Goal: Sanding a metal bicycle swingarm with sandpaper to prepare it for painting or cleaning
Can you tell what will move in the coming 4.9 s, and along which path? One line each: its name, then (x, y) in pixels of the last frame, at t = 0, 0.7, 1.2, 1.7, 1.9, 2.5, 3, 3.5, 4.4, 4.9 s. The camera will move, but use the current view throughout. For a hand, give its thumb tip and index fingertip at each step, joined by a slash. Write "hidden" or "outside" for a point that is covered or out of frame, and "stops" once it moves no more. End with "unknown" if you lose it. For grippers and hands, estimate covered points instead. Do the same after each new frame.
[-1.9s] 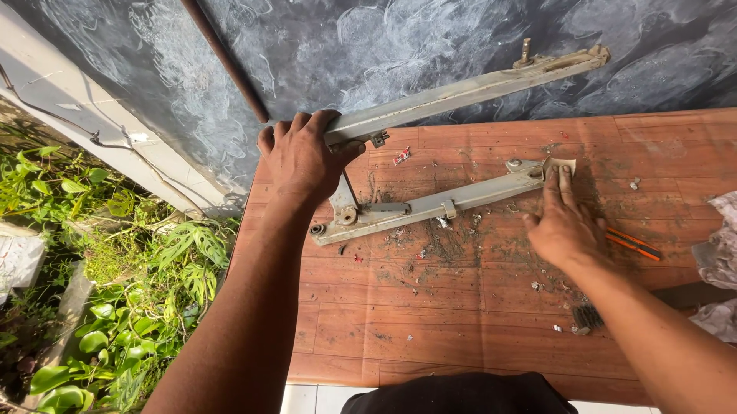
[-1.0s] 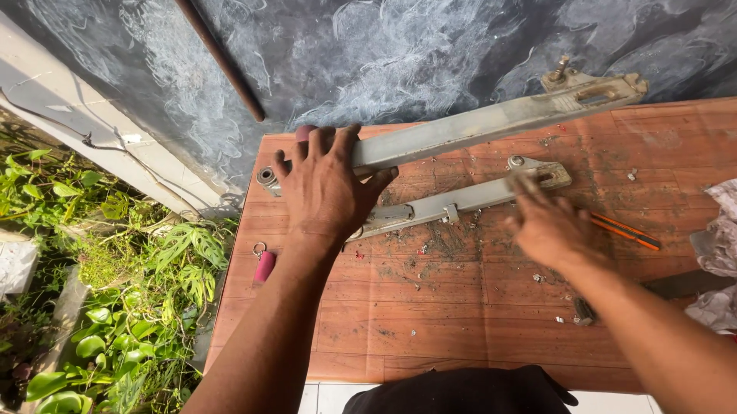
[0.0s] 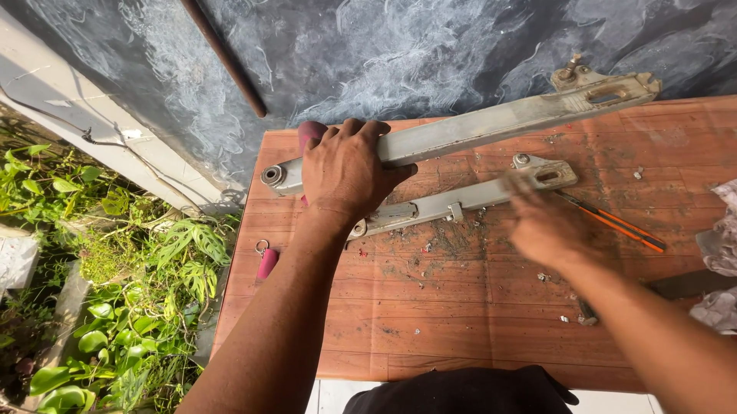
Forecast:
grey metal swingarm: (461, 132) (464, 133) (459, 136) (458, 137) (454, 138) (453, 132) (454, 132) (454, 128) (461, 117) (458, 119)
small piece of sandpaper: (515, 182) (522, 174) (490, 178) (518, 176) (517, 183) (470, 196) (470, 196) (491, 189) (575, 157) (577, 168)
left hand: (406, 172)/(384, 133) (408, 173)/(385, 135) (405, 175)/(383, 138) (405, 177)/(384, 137) (404, 176)/(385, 137) (405, 171)/(385, 133) (406, 171)/(385, 133) (407, 167)/(386, 129) (412, 157)/(380, 126) (405, 162)/(384, 121)
right hand: (505, 221)/(500, 174) (514, 217)/(506, 176) (499, 206)/(493, 203) (530, 206)/(515, 167) (519, 228)/(510, 168) (479, 248)/(468, 199) (472, 254)/(464, 202) (481, 226)/(484, 180) (547, 184)/(571, 160) (552, 212)/(571, 174)

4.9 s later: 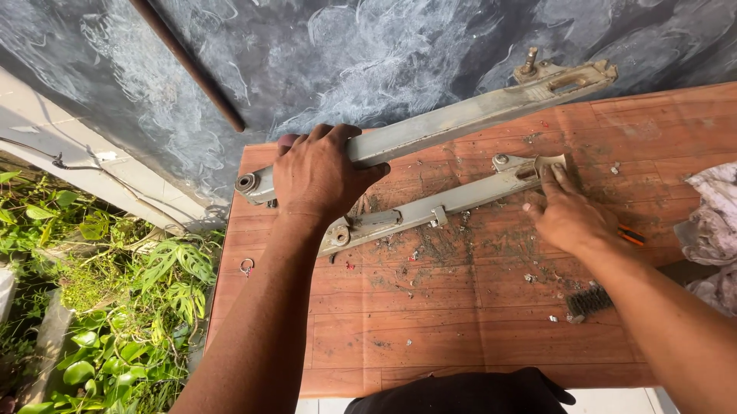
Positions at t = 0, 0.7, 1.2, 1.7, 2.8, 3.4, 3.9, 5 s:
grey metal swingarm: (428, 128) (434, 135) (436, 142) (441, 153) (438, 142) stops
small piece of sandpaper: (550, 166) (514, 182) (520, 180) (522, 180) (485, 186) (468, 193) (477, 182) (474, 189)
left hand: (381, 174)/(357, 134) (383, 182)/(361, 143) (383, 188)/(362, 149) (388, 195)/(367, 157) (383, 186)/(361, 151) stops
right hand: (530, 211)/(546, 172) (491, 224)/(503, 184) (488, 215)/(508, 176) (480, 216)/(508, 179) (450, 214)/(473, 177) (437, 221)/(454, 183) (452, 215)/(466, 176) (460, 228)/(464, 185)

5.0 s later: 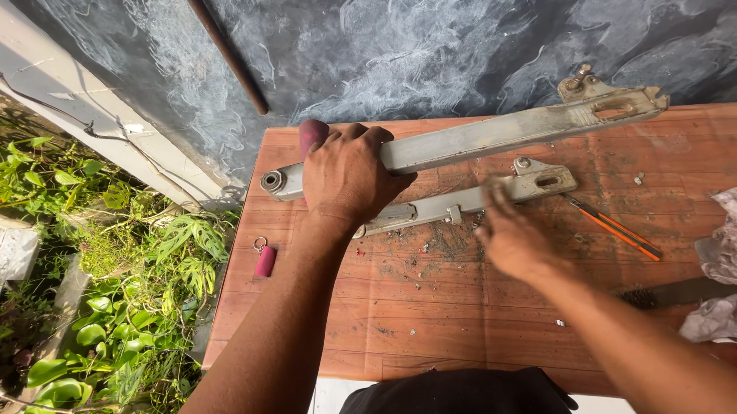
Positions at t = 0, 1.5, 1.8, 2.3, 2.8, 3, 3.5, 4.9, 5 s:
grey metal swingarm: (463, 140) (479, 180) (476, 178) (470, 174) (451, 169) (465, 166) (453, 168) (465, 142) (466, 142)
small piece of sandpaper: (496, 187) (509, 199) (507, 198) (531, 187) (483, 158) (427, 161) (477, 140) (390, 138) (392, 141)
left hand: (405, 179)/(385, 143) (415, 217)/(401, 173) (413, 218)/(402, 175) (397, 203)/(391, 173) (395, 199)/(393, 161) (399, 198)/(397, 152) (400, 191)/(379, 137) (398, 179)/(372, 129) (397, 178)/(371, 129)
right hand: (478, 226)/(486, 183) (506, 226)/(500, 204) (509, 210)/(506, 210) (552, 187)/(545, 183) (481, 192)/(472, 176) (421, 207)/(404, 171) (469, 199)/(465, 141) (404, 190)/(382, 145) (411, 186)/(384, 146)

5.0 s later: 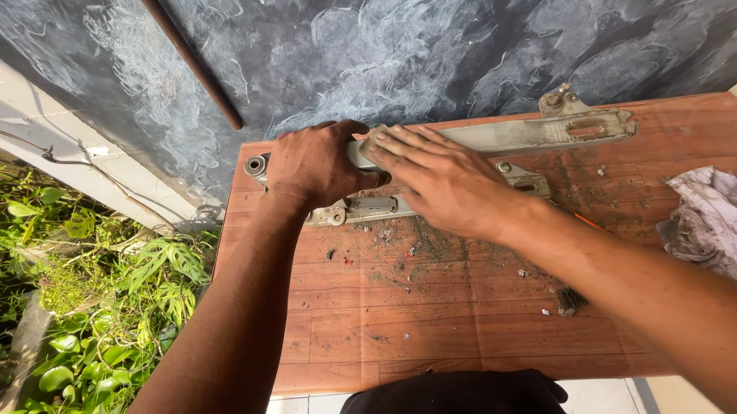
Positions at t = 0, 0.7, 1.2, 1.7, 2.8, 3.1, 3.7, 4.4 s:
grey metal swingarm: (447, 139) (446, 138) (440, 132) (445, 149) (458, 154) (450, 148) (430, 140) (421, 135)
small piece of sandpaper: (378, 140) (383, 145) (432, 125) (487, 131) (604, 140) (509, 142) (460, 128) (363, 135)
left hand: (383, 178)/(354, 132) (383, 174)/(352, 129) (382, 169)/(350, 122) (436, 179)/(427, 126) (471, 184)/(472, 141) (469, 174)/(463, 134) (379, 175)/(352, 124) (332, 176)/(294, 145)
right hand: (399, 184)/(370, 145) (399, 185)/(371, 144) (435, 167)/(419, 125) (488, 162)/(475, 133) (611, 164)/(602, 158) (521, 166)/(506, 158) (458, 168)/(450, 131) (364, 177)/(344, 135)

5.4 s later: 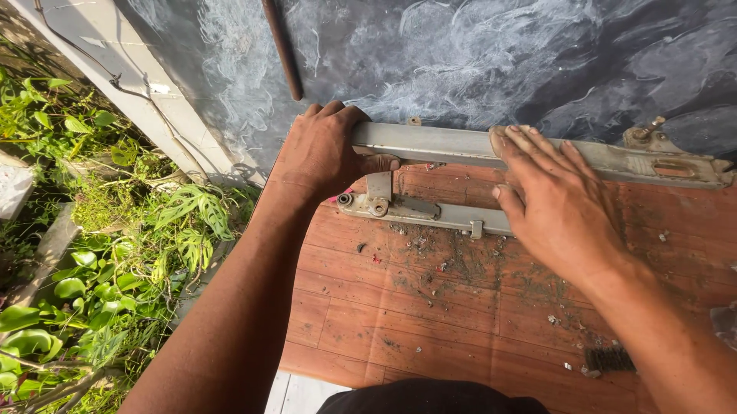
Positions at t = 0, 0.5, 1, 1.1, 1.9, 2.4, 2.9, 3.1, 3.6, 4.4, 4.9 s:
grey metal swingarm: (489, 147) (496, 148) (495, 147) (495, 148) (493, 153) (494, 152) (490, 153) (489, 153) (489, 161) (498, 158) (509, 158)
small piece of sandpaper: (507, 138) (415, 134) (415, 135) (406, 134) (397, 134) (402, 136) (517, 148) (515, 150) (488, 152) (564, 160) (476, 149)
left hand: (392, 169)/(361, 124) (395, 171)/(364, 128) (396, 164)/(366, 122) (389, 165)/(366, 125) (371, 168)/(362, 136) (363, 164)/(365, 133) (369, 174)/(365, 131) (381, 178)/(365, 130) (396, 178)/(364, 135) (442, 166)/(392, 133) (449, 165)/(396, 128)
right hand: (506, 190)/(503, 137) (415, 182)/(399, 133) (412, 199)/(404, 139) (410, 204)/(396, 139) (399, 199)/(383, 137) (411, 197)/(386, 143) (497, 219)/(506, 149) (480, 221)/(498, 151) (472, 223)/(475, 151) (527, 226)/(555, 156) (447, 221)/(464, 153)

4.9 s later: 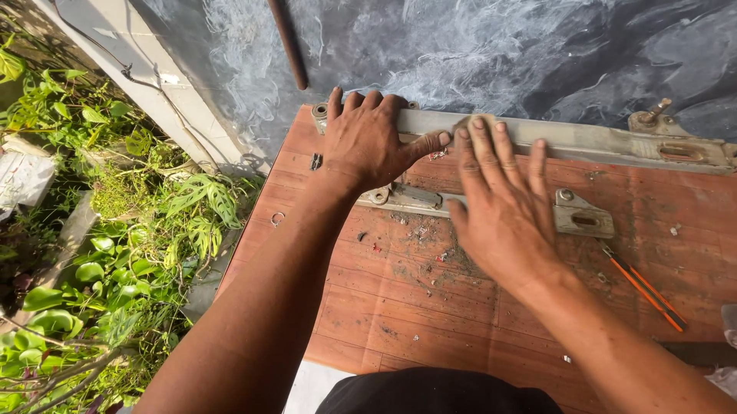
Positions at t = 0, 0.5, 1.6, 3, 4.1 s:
small piece of sandpaper: (478, 125) (494, 120) (601, 133) (596, 122) (444, 106)
left hand: (451, 143)/(399, 108) (453, 145)/(404, 105) (448, 140)/(401, 107) (446, 134)/(401, 104) (426, 143)/(404, 101)
right hand: (449, 200)/(466, 130) (454, 197)/(480, 123) (552, 212)/(593, 140) (549, 200)/(586, 125) (434, 186)/(432, 117)

